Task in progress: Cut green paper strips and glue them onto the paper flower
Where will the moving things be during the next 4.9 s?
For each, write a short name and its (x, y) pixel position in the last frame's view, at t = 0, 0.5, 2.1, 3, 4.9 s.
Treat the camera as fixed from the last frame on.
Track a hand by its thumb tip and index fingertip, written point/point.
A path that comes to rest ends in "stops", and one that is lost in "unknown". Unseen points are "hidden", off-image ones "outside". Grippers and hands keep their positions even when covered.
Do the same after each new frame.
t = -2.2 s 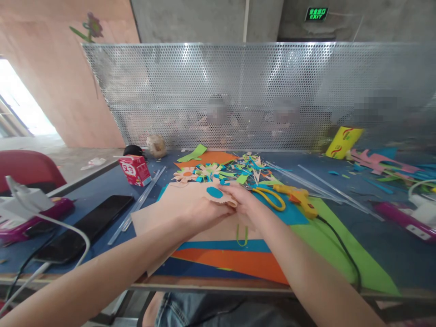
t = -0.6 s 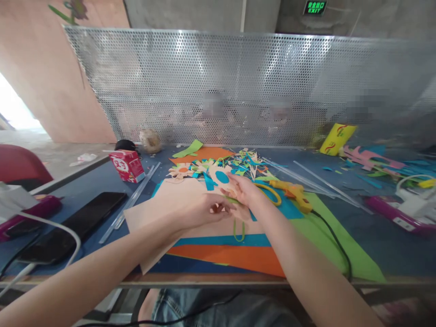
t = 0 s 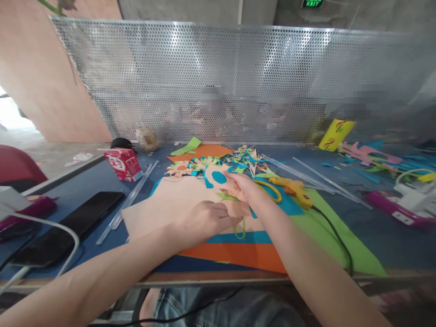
left hand: (230, 223)/(240, 221) (231, 218)/(234, 216) (202, 195)/(212, 187) (213, 194)/(218, 192) unknown

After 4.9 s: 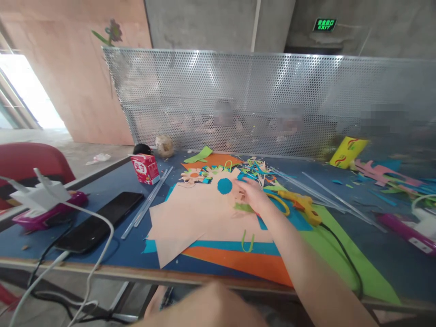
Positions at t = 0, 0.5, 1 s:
thin green paper strip: (228, 165) (221, 166) (224, 198)

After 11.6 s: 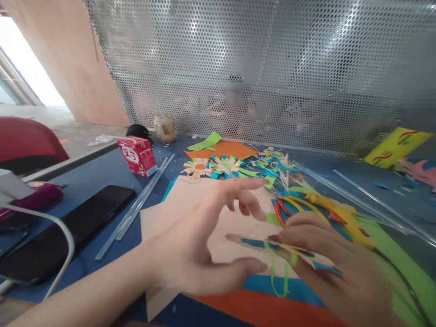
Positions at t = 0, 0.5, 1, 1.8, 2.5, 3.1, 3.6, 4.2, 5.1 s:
peach paper flower with blue center: (262, 244) (254, 225) (238, 226) (243, 216) (242, 221) stops
thin green paper strip: (281, 257) (272, 180) hidden hidden hidden hidden hidden hidden hidden
thin green paper strip: (279, 285) (279, 285) (279, 285) (279, 285) (279, 285) (279, 285) (279, 285) (309, 306) (242, 189)
left hand: (256, 263)/(274, 187) (236, 187)/(236, 168) (236, 185)/(230, 169) (192, 149)/(185, 144) (219, 173)/(218, 159) (141, 123)/(140, 118) unknown
right hand: (286, 248)/(279, 246) (266, 222)/(269, 215) (244, 220)/(246, 211) (252, 209)/(259, 203) (278, 276)/(267, 256) (280, 288)/(272, 254) outside/(280, 320) (326, 301)/(321, 306) (244, 186)/(245, 190)

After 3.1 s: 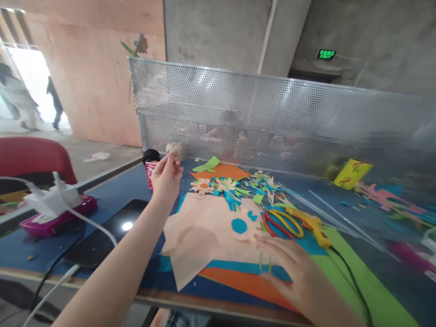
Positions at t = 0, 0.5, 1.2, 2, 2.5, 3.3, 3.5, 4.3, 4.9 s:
peach paper flower with blue center: (239, 225) (239, 225) (239, 225) (239, 225) (239, 225) (229, 221) (226, 221) (227, 223) (231, 223)
thin green paper strip: (265, 264) (265, 264) (279, 270) (237, 202) (217, 188) (217, 188) (220, 189) (226, 195) (223, 195)
left hand: (174, 155)/(174, 152) (221, 313)/(268, 309) (236, 220)/(242, 203) (244, 208)/(242, 205) (225, 192)/(222, 190) (222, 192)/(221, 191) (225, 192)/(224, 192) (230, 199)/(229, 201) (226, 199)/(227, 197)
right hand: (263, 264)/(258, 243) (272, 311)/(264, 287) (285, 261)/(283, 264) (239, 200)/(240, 203) (241, 209)/(243, 203) (243, 220)/(236, 208) (237, 226)/(228, 207) (231, 252)/(228, 247) (244, 223)/(232, 217)

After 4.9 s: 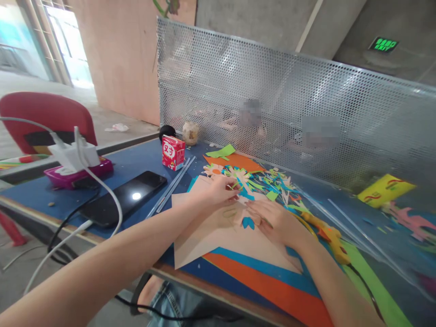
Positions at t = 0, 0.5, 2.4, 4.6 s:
peach paper flower with blue center: (244, 214) (268, 184) (246, 217) (246, 217)
thin green paper strip: (236, 184) (234, 172) (245, 174) (258, 196)
left hand: (241, 189)/(241, 187) (234, 173)/(233, 173) (251, 179)/(247, 180) (269, 202)/(259, 206)
right hand: (258, 217)/(245, 208) (285, 191)/(280, 188) unknown

